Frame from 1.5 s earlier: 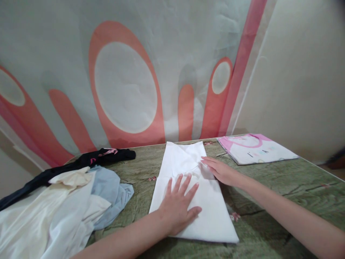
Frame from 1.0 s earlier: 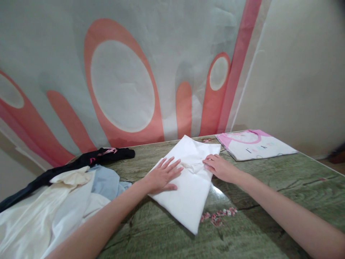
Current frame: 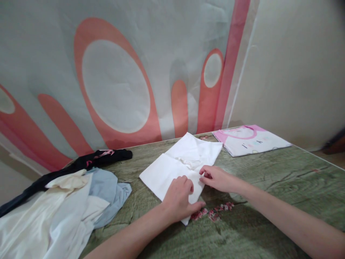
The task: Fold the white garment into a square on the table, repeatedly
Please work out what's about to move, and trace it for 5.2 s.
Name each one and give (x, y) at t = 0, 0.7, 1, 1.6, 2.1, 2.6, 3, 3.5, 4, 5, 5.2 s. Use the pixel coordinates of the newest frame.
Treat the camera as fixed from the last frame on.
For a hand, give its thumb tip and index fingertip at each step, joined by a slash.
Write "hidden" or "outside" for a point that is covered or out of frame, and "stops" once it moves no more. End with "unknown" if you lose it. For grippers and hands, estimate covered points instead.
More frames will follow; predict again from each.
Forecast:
white garment: (182, 168) (182, 171) (184, 171) (182, 171) (187, 170) (187, 174) stops
left hand: (201, 203)/(192, 192) (172, 171)/(172, 166) (160, 165)/(157, 158) (149, 176)/(148, 169) (159, 198)/(156, 172) (158, 189)/(158, 181) (162, 189)/(159, 176) (162, 186)/(160, 173) (164, 174)/(166, 170) (163, 231)/(173, 198) (160, 239)/(175, 215)
right hand: (203, 179)/(201, 177) (202, 177)/(198, 175) (200, 179)/(196, 173) (199, 180)/(199, 181) (206, 166)/(206, 168) (208, 164)/(207, 161) (207, 167)/(206, 162) (209, 164)/(209, 160) (211, 165)/(210, 161) (221, 175)/(211, 170) (237, 200)/(217, 183)

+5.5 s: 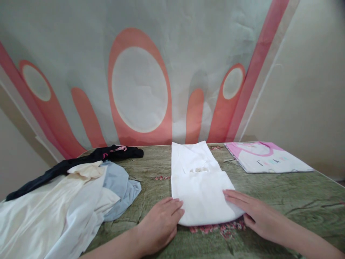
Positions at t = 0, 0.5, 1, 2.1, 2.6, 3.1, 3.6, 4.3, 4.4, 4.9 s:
white garment: (200, 181) (206, 200) (201, 179) (202, 176) (200, 168) stops
left hand: (174, 226)/(186, 215) (171, 222)/(181, 227) (179, 158)/(181, 159) (204, 199)/(212, 186) (201, 192)/(203, 177) (201, 203)/(201, 179) (196, 190)/(203, 183) (193, 188)/(196, 178) (198, 198)/(200, 186) (195, 193)/(198, 191)
right hand: (249, 217)/(225, 201) (262, 221)/(252, 220) (221, 156)/(217, 157) (222, 163)/(218, 158) (223, 166)/(225, 166) (219, 175)/(223, 177) (218, 174)/(224, 177) (215, 174)/(216, 167) stops

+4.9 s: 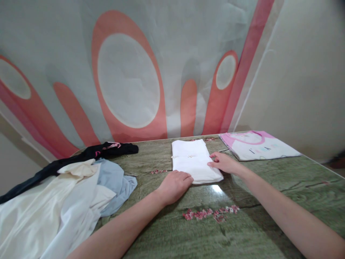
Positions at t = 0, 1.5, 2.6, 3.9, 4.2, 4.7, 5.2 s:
white garment: (194, 160) (199, 159) (188, 152) (190, 175) (192, 180) (191, 167) (189, 159)
left hand: (188, 184)/(192, 182) (196, 199)/(200, 195) (172, 139)/(171, 138) (162, 202)/(169, 199) (177, 184)/(181, 170) (182, 168)/(183, 157) (182, 157)/(181, 148)
right hand: (209, 165)/(210, 159) (210, 150)/(206, 144) (195, 140)/(191, 136) (220, 222)/(210, 217) (207, 169)/(201, 164) (199, 151)/(194, 148) (198, 143)/(198, 145)

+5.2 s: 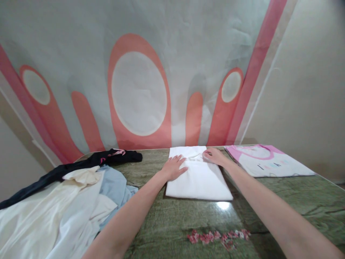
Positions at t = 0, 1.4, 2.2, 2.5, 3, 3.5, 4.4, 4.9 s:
white garment: (195, 171) (199, 202) (198, 197) (197, 195) (198, 196) (201, 199) (199, 199) (197, 198)
left hand: (187, 168)/(186, 159) outside/(184, 241) (215, 237)/(220, 212) (221, 229)/(223, 214) (230, 238)/(225, 221) (219, 232)/(219, 225) (233, 258)/(241, 238) (176, 184)/(180, 175)
right hand: (204, 155)/(204, 156) outside/(254, 249) outside/(234, 243) outside/(229, 241) (266, 254)/(243, 237) outside (229, 185)/(222, 178) (208, 209)/(200, 202)

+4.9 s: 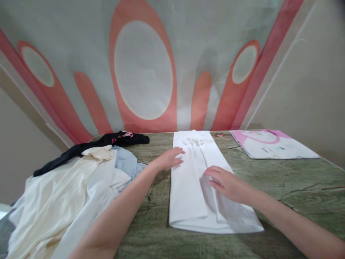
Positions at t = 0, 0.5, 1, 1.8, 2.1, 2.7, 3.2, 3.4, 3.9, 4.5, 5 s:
white garment: (201, 173) (200, 171) (200, 173) (202, 161) stops
left hand: (182, 161)/(186, 155) (177, 170)/(182, 162) (181, 173)/(179, 162) (187, 166)/(185, 160) (190, 193)/(184, 183) (182, 194)/(183, 188) (180, 192)/(181, 192) (180, 193)/(181, 192) (180, 197)/(183, 196) (180, 178)/(182, 175) (184, 162)/(185, 153)
right hand: (211, 181)/(204, 176) (197, 182)/(193, 176) (196, 190)/(190, 183) (199, 164)/(196, 163) (196, 165)/(194, 161) (198, 169)/(195, 165) (198, 171)/(194, 166) (197, 172)/(194, 168) (198, 175)/(193, 169) (197, 173)/(193, 168) (199, 181)/(194, 181)

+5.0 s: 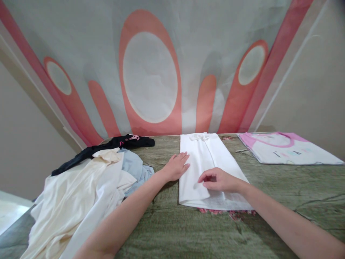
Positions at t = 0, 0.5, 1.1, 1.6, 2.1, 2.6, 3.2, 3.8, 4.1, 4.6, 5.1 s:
left hand: (189, 165)/(190, 156) (188, 169)/(187, 158) (182, 155)/(179, 161) (179, 157)/(179, 155) (201, 174)/(203, 163) (207, 183)/(205, 165) (200, 187)/(203, 178) (200, 197)/(195, 198) (199, 199)/(197, 199) (198, 200)/(197, 201) (224, 201)/(220, 199)
right hand: (204, 186)/(199, 185) (205, 184)/(206, 190) (205, 170)/(198, 165) (203, 172)/(199, 173) (205, 172)/(205, 175) (211, 164)/(212, 154) (216, 176)/(212, 169) (222, 200)/(217, 200) (224, 199)/(220, 200) (230, 201)/(227, 205) (244, 197)/(247, 201)

